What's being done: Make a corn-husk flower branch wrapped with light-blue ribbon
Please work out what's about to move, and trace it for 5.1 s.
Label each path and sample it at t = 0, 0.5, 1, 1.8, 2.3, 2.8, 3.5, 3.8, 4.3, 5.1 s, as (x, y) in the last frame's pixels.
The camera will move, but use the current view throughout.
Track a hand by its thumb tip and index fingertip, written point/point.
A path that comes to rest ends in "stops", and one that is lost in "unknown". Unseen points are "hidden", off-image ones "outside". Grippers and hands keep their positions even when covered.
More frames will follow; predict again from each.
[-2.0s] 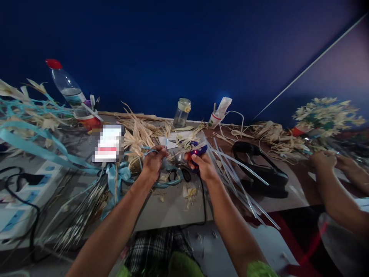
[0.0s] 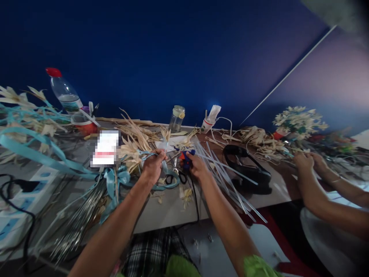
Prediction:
corn-husk flower branch: (137, 155) (139, 155) (142, 154) (146, 152) (152, 153) (150, 152) (147, 152) (148, 150) (145, 151) (143, 151)
small corn-husk flower sprig: hidden hidden (176, 139) (180, 143) (182, 144) (184, 144) (182, 144) (180, 146) (178, 148) (183, 144)
light-blue ribbon strip: (168, 185) (165, 186) (168, 186) (173, 186) stops
right hand: (186, 153)/(185, 155) (187, 157)/(189, 158) (171, 142)/(174, 145) (180, 147)/(175, 143) unknown

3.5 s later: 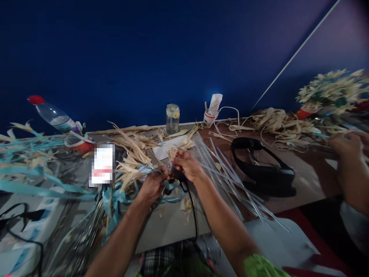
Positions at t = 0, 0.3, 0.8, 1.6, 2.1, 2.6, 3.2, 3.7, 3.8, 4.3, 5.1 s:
corn-husk flower branch: (137, 168) (137, 167) (135, 168) (134, 168) (130, 167) (130, 159) (126, 159) (133, 168) (133, 169) (125, 156) (148, 153)
small corn-husk flower sprig: (174, 155) (173, 156) (171, 158) (175, 154) (176, 152) (172, 159) (175, 159) (173, 163) (173, 164) (172, 162) (178, 157)
light-blue ribbon strip: (172, 199) (173, 200) (172, 200) (172, 200) (169, 202) (166, 203) (163, 202) (160, 203) (160, 202) (161, 200) (169, 201)
left hand: (170, 170)/(168, 172) (171, 172)/(168, 174) (168, 170)/(167, 163) (161, 165)/(169, 165) (157, 174)/(165, 164) (155, 165)/(160, 159) (152, 165)/(157, 162) (151, 162)/(157, 161) (152, 162)/(158, 163) (150, 164)/(157, 161) (163, 171)/(167, 167)
right hand: (170, 159)/(174, 156) (170, 160)/(172, 156) (169, 162)/(171, 167) (168, 164)/(172, 166) (173, 164)/(176, 164) (167, 181)/(169, 178) (172, 174)/(176, 174) (162, 187)/(167, 187) (161, 185)/(167, 186) (171, 180)/(174, 179) (175, 172)/(179, 173)

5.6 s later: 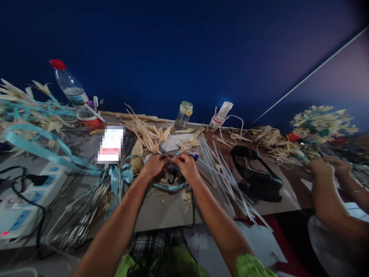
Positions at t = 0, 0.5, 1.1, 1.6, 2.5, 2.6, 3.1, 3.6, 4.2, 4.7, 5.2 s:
blue hot glue gun: (194, 158) (194, 158) (194, 158) (194, 158) (194, 158) (194, 158) (190, 159) (191, 159) (209, 158) (198, 156) (191, 160)
corn-husk flower branch: (155, 142) (154, 141) (157, 142) (157, 144) (160, 137) (160, 137) (154, 135) (154, 135) (153, 136) (147, 135) (148, 135)
small corn-husk flower sprig: (185, 146) (185, 146) (185, 146) (187, 145) (188, 144) (188, 144) (184, 142) (184, 142) (183, 143) (173, 141) (173, 138)
left hand: (171, 158)/(173, 160) (171, 159)/(173, 160) (172, 162)/(175, 160) (173, 158)/(174, 155) (174, 158)/(173, 162) (173, 158)/(171, 163) (169, 156)/(166, 161) (169, 156)/(166, 161) (168, 156)/(166, 159) (165, 153)/(163, 157) (165, 153)/(161, 157)
right hand: (172, 159)/(174, 162) (173, 158)/(175, 162) (174, 158)/(176, 161) (176, 156)/(177, 160) (176, 154)/(175, 159) (177, 156)/(176, 157) (193, 159)/(195, 159) (186, 162)/(191, 166) (206, 161)/(204, 156) (190, 160)/(185, 156) (184, 164)/(186, 172)

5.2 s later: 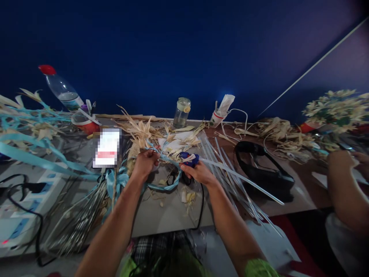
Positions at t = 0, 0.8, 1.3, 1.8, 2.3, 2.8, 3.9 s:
right hand: (181, 166)/(185, 173) (180, 168)/(189, 178) (180, 169)/(188, 178) (180, 168)/(188, 178) (180, 169)/(187, 177) (188, 158)/(187, 166) (197, 148)/(187, 162)

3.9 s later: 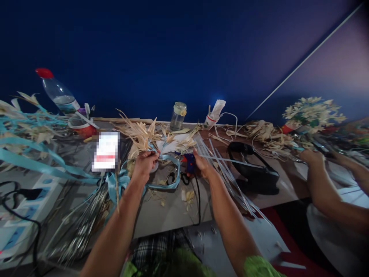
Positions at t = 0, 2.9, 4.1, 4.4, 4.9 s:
corn-husk flower branch: (145, 137) (149, 144) (159, 138) (158, 138) (162, 137)
small corn-husk flower sprig: (169, 138) (172, 146) hidden hidden hidden
left hand: (160, 154)/(160, 153) (163, 159)/(166, 160) (167, 155)/(166, 159) (167, 153)/(167, 155) (169, 155)/(170, 153)
right hand: (194, 149)/(185, 162) (168, 161)/(167, 159) (169, 159)/(169, 160) (169, 159)/(174, 160) (169, 159)/(171, 160)

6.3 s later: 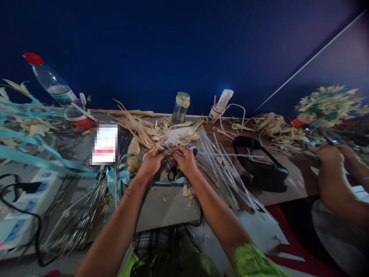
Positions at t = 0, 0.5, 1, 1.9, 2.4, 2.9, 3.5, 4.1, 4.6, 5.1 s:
corn-husk flower branch: (155, 136) (158, 135) (145, 141) (151, 138) (153, 137) (155, 137) (156, 138) (151, 140) (152, 137) (154, 139)
small corn-husk flower sprig: hidden hidden (181, 141) (173, 142) (180, 142) (183, 145) (183, 144) (178, 142) (179, 141) (182, 142)
light-blue ribbon strip: (172, 182) (173, 182) (172, 184) (175, 190) (174, 189) (175, 183) (172, 183) (175, 197) (171, 201) (172, 201)
left hand: (170, 153)/(170, 142) (167, 148)/(167, 148) (170, 151)/(167, 153) (172, 158)/(168, 156) (173, 162)/(170, 160) (176, 166)/(172, 164) (175, 168)/(173, 165) (173, 159)/(171, 157) (175, 158)/(170, 156) (174, 160)/(173, 158)
right hand: (174, 154)/(172, 155) (173, 153)/(175, 154) (172, 156)/(170, 158) (176, 154)/(180, 158) (184, 165)/(190, 166) (185, 165)/(190, 165) (184, 149)/(189, 151) (173, 163)/(173, 165) (175, 158)/(177, 161) (173, 157)/(174, 161)

